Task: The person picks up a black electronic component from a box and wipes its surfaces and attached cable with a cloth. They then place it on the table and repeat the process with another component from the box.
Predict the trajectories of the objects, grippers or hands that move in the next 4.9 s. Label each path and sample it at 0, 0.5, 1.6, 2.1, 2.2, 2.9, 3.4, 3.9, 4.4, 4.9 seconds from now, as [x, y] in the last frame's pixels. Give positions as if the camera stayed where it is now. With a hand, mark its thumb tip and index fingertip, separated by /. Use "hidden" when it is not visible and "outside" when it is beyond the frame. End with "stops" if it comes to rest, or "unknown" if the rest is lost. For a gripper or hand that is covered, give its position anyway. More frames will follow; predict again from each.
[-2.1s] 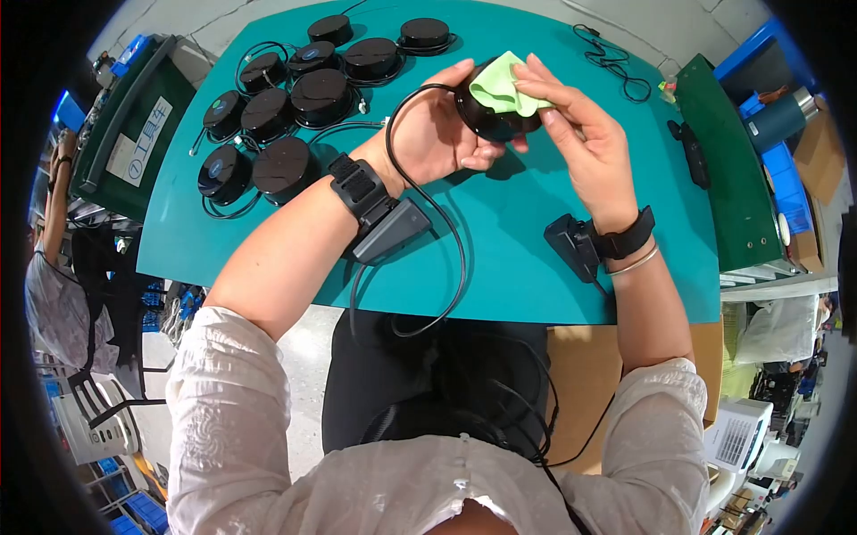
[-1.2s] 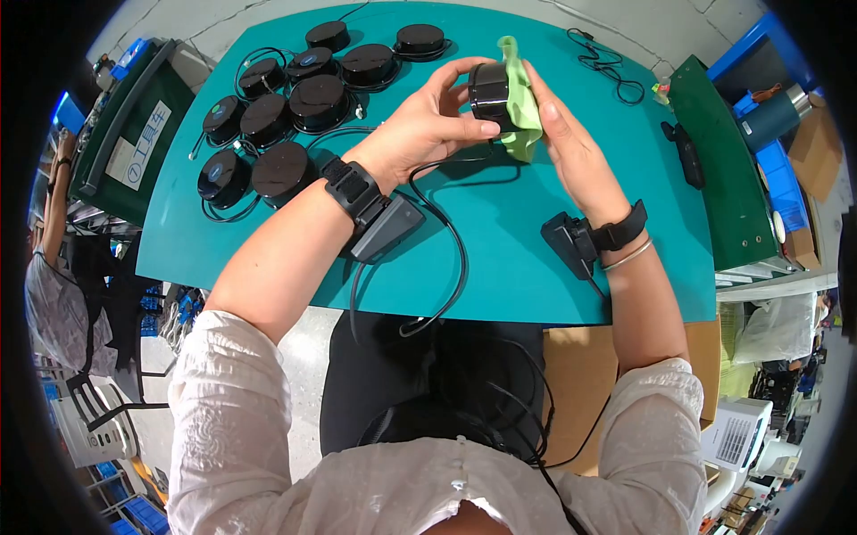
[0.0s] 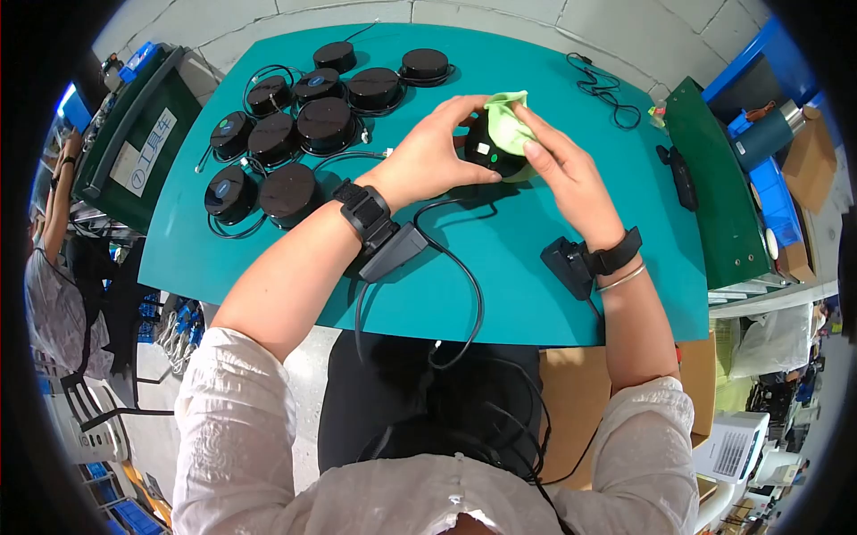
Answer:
round black component with cable: [494, 143] [525, 168] [470, 97] [467, 91] [453, 82] [404, 67] [397, 76] [362, 65] [359, 62] [354, 60]
light green cloth: [509, 123] [553, 205] [564, 159] stops
left hand: [492, 181]/[497, 101] [501, 204]/[541, 119] [463, 109]/[470, 83] [477, 118]/[464, 72] [457, 96]/[457, 67] [359, 48]/[412, 69] [356, 54]/[415, 74] [337, 51]/[364, 56] stops
right hand: [528, 144]/[518, 112] [557, 118]/[520, 132] [565, 132]/[593, 135] [518, 157]/[492, 172] [533, 147]/[516, 161] [600, 119]/[587, 105] [622, 111]/[606, 103] [672, 125]/[650, 94] [695, 134]/[680, 105] [676, 142]/[673, 150]

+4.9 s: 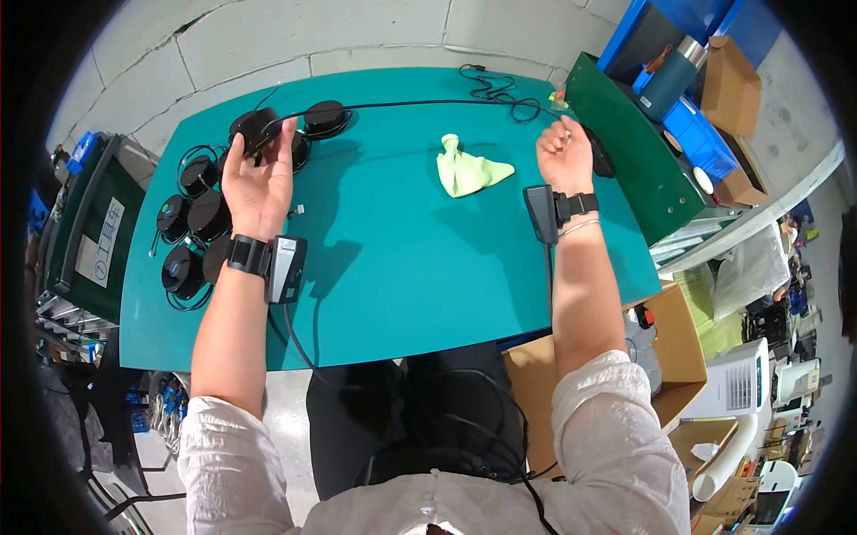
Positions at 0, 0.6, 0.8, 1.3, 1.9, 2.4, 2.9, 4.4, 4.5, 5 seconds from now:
round black component with cable: [256, 132] [365, 160] [319, 139] [326, 142] [329, 143] [333, 139] [391, 165] [386, 161] [388, 161] [375, 157]
light green cloth: [469, 170] [469, 170] [469, 170] [469, 170] [469, 170] [469, 170] [469, 170] [430, 146] [431, 146] [436, 173]
left hand: [241, 132]/[259, 124] [338, 144]/[386, 147] [291, 133]/[336, 125] [296, 134]/[346, 127] [298, 135]/[348, 123] [345, 152]/[329, 121] [383, 209]/[380, 114] [385, 184]/[378, 128] [386, 185]/[378, 129] [376, 179]/[363, 126]
right hand: [569, 118]/[567, 126] [472, 128]/[448, 103] [413, 224]/[370, 176] [398, 263]/[375, 256] [432, 182]/[409, 179] [448, 137]/[446, 108] [395, 210]/[396, 131] [444, 182]/[422, 170] [442, 182]/[428, 172] [447, 141]/[441, 143]

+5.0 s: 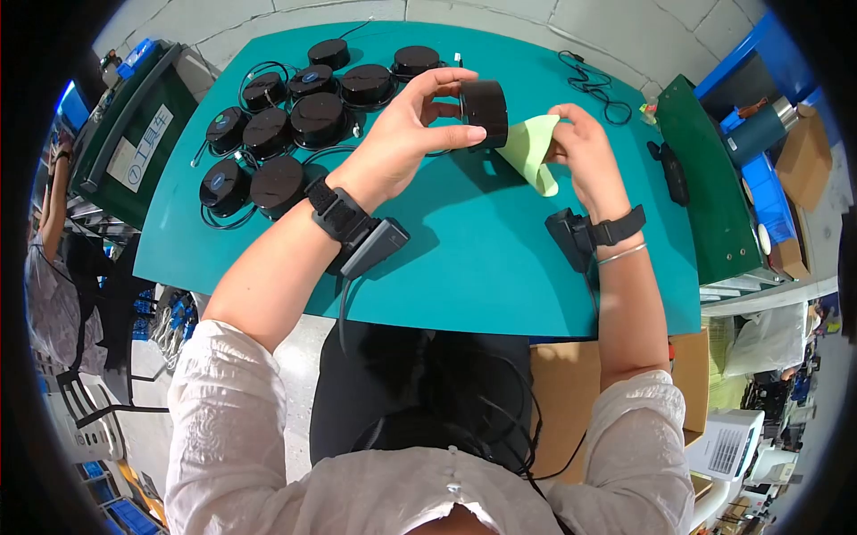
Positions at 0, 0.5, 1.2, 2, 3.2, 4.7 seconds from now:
round black component with cable: [483, 114] [484, 115] [494, 126] [495, 133] [509, 170] [502, 142]
light green cloth: [532, 150] [582, 158] [563, 115] [498, 134] [537, 206] [562, 123]
left hand: [483, 137]/[476, 78] [478, 132]/[474, 80] [487, 140]/[483, 89] [482, 156]/[485, 84] [489, 206]/[529, 125] [483, 122]/[494, 114]
right hand: [553, 121]/[546, 121] [610, 122]/[617, 122] [599, 115]/[583, 102] [506, 162]/[496, 115] [538, 125]/[502, 134] [605, 105]/[583, 88]

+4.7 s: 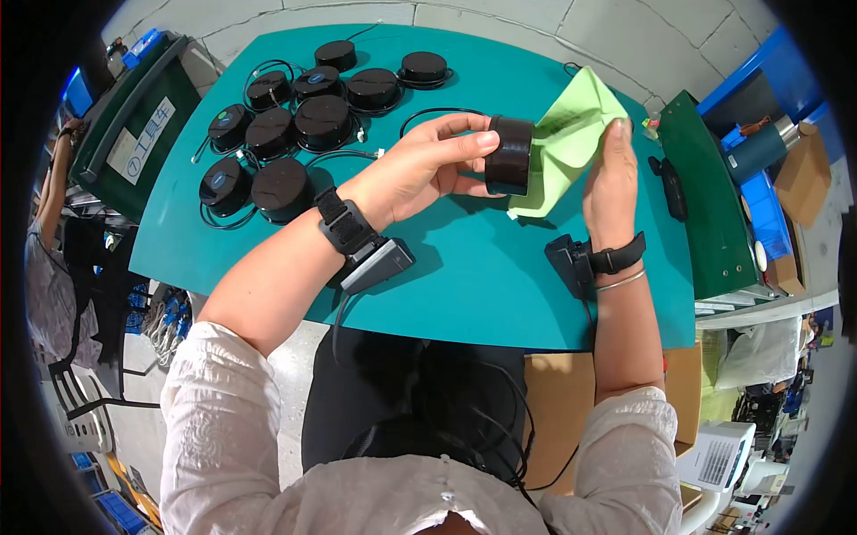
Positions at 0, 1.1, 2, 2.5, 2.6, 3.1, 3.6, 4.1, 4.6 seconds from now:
round black component with cable: [509, 155] [505, 147] [504, 140] [480, 109] [478, 116] [489, 125] [509, 121] [469, 127] [517, 168]
light green cloth: [568, 138] [528, 139] [515, 102] [515, 121] [511, 110] [508, 111] [498, 196] [497, 133] [490, 141]
left hand: [492, 135]/[501, 126] [499, 147]/[487, 117] [485, 136]/[492, 109] [489, 149]/[470, 78] [488, 156]/[482, 80] [483, 166]/[495, 83] [485, 165]/[507, 89] [476, 162]/[480, 72] [486, 202]/[533, 105]
right hand: [612, 123]/[591, 104] [533, 164]/[515, 129] [552, 140]/[527, 106] [551, 162]/[518, 108] [554, 162]/[518, 102] [552, 182]/[522, 96] [549, 138]/[511, 123] [524, 168]/[524, 110] [574, 127]/[513, 130]

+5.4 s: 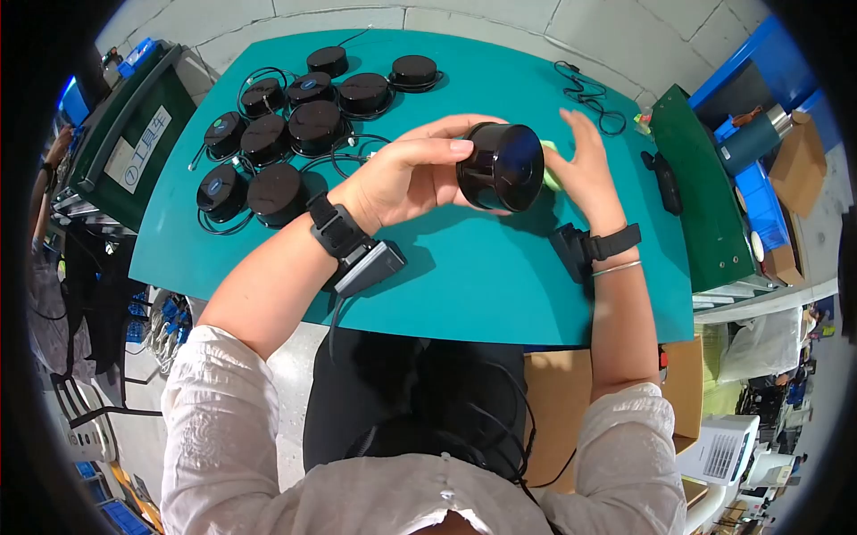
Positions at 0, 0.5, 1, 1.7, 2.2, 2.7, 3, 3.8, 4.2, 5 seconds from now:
round black component with cable: [501, 167] [440, 74] [376, 75] [372, 82] [371, 78] [306, 67] [322, 77] [405, 83] [409, 86] [424, 97]
left hand: [469, 141]/[504, 124] [380, 57]/[462, 66] [357, 66]/[408, 53] [360, 64]/[420, 57] [357, 61]/[415, 53] [274, 76]/[313, 48] [286, 82]/[326, 59] [374, 61]/[404, 62] [381, 64]/[404, 64] [407, 77]/[426, 66]
right hand: [546, 143]/[556, 120] [524, 145]/[509, 144] [601, 122]/[575, 91] [634, 120]/[623, 101] [636, 122]/[624, 104] [653, 126]/[644, 107] [658, 128]/[652, 113] [564, 142]/[559, 133] [541, 157]/[535, 152] [579, 126]/[587, 104]

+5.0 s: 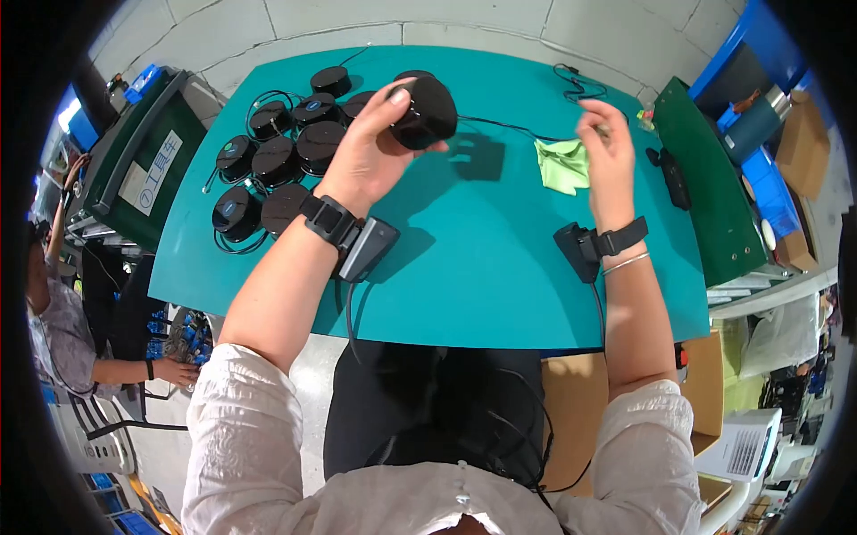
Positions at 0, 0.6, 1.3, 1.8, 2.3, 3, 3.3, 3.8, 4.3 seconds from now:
round black component with cable: [422, 112] [495, 208] [485, 183] [445, 138] [441, 136] [446, 143] [452, 144] [452, 182] [461, 181]
left hand: [402, 94]/[422, 82] [485, 249]/[519, 179] [492, 227]/[502, 153] [470, 152]/[441, 103] [461, 129]/[444, 106] [429, 99]/[453, 122] [413, 97]/[476, 132] [452, 124]/[480, 172] [467, 141]/[458, 152]
right hand: [578, 128]/[583, 106] [521, 189]/[504, 158] [525, 164]/[534, 162] [500, 188]/[480, 141] [494, 189]/[465, 146] [474, 217]/[449, 188] [477, 216]/[466, 213] [509, 190]/[513, 190] [501, 177]/[483, 167]

